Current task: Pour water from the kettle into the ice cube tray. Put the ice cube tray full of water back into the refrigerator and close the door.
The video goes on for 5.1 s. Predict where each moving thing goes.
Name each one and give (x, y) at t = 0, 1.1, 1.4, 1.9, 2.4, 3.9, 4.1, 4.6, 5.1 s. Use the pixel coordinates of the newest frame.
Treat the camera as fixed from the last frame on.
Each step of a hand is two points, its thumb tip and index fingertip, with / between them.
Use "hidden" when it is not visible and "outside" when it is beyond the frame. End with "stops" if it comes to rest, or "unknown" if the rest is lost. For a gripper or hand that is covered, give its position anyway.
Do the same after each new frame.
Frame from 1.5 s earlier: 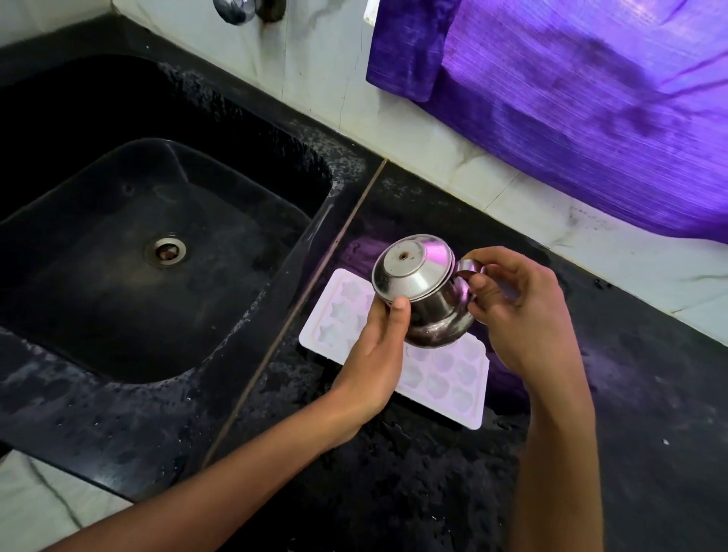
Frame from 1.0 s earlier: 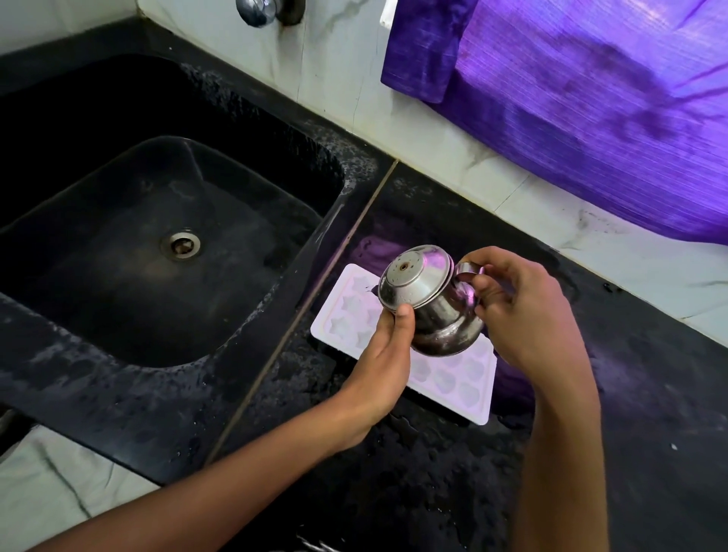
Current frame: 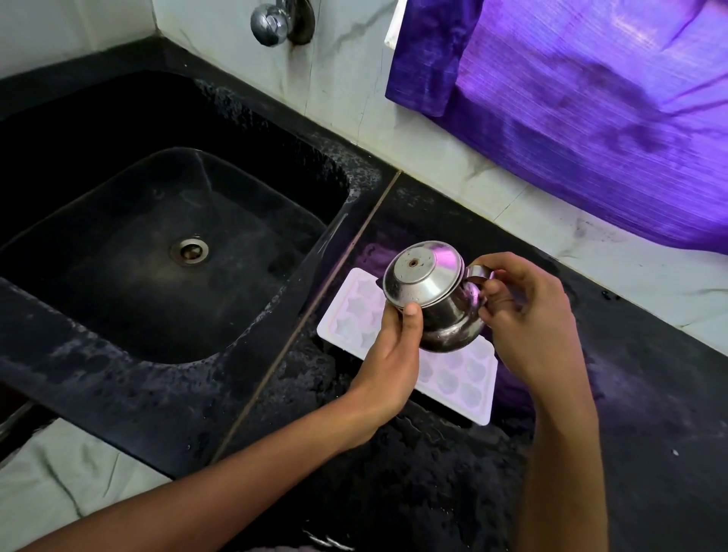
small steel kettle: (435, 296) (429, 322) (427, 313) (442, 261) (444, 214) (446, 220) stops
white ice cube tray: (412, 347) (412, 347) (412, 347) (412, 347) (412, 347) (412, 347) (412, 339) (413, 343) (374, 341)
left hand: (416, 294)/(408, 269) (412, 318)/(403, 289) (412, 309)/(397, 274) (434, 273)/(416, 235) (442, 229)/(413, 201) (312, 290)/(319, 265) (313, 312)/(324, 297) (312, 330)/(327, 310) (249, 351)/(265, 317)
right hand: (488, 283)/(466, 268) (484, 295)/(457, 288) (485, 293)/(459, 278) (498, 273)/(483, 257) (479, 240)/(472, 222) (504, 371)/(512, 348) (489, 393)/(492, 374) (486, 397)/(486, 377) (465, 386)/(465, 360)

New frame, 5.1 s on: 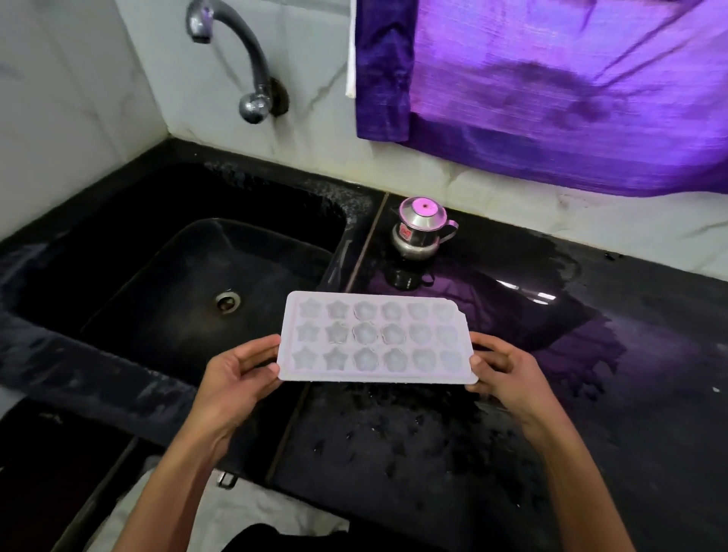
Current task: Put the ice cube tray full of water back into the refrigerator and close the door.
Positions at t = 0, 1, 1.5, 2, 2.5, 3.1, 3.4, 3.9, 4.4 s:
right hand: (468, 358)/(463, 336) outside unknown

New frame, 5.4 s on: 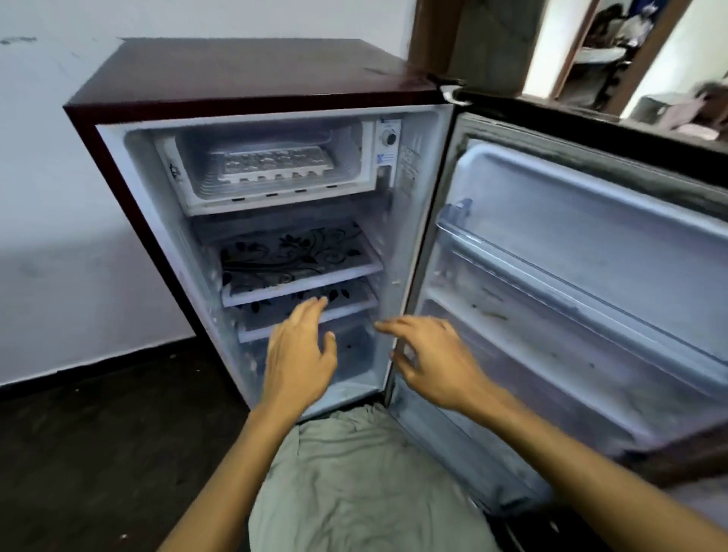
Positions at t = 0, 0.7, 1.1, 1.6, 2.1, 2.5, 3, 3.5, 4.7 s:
maroon refrigerator door: (557, 307) (557, 307) (539, 328) (543, 328) (537, 353) (528, 373) (429, 374) (372, 296) (347, 244)
left hand: (331, 327)/(324, 291) (630, 516)/(604, 444) outside outside outside outside outside (260, 512)/(221, 451) (193, 316)/(195, 312)
right hand: (392, 349)/(372, 317) outside outside outside outside outside outside (323, 524)/(335, 413) (180, 281)/(172, 214)

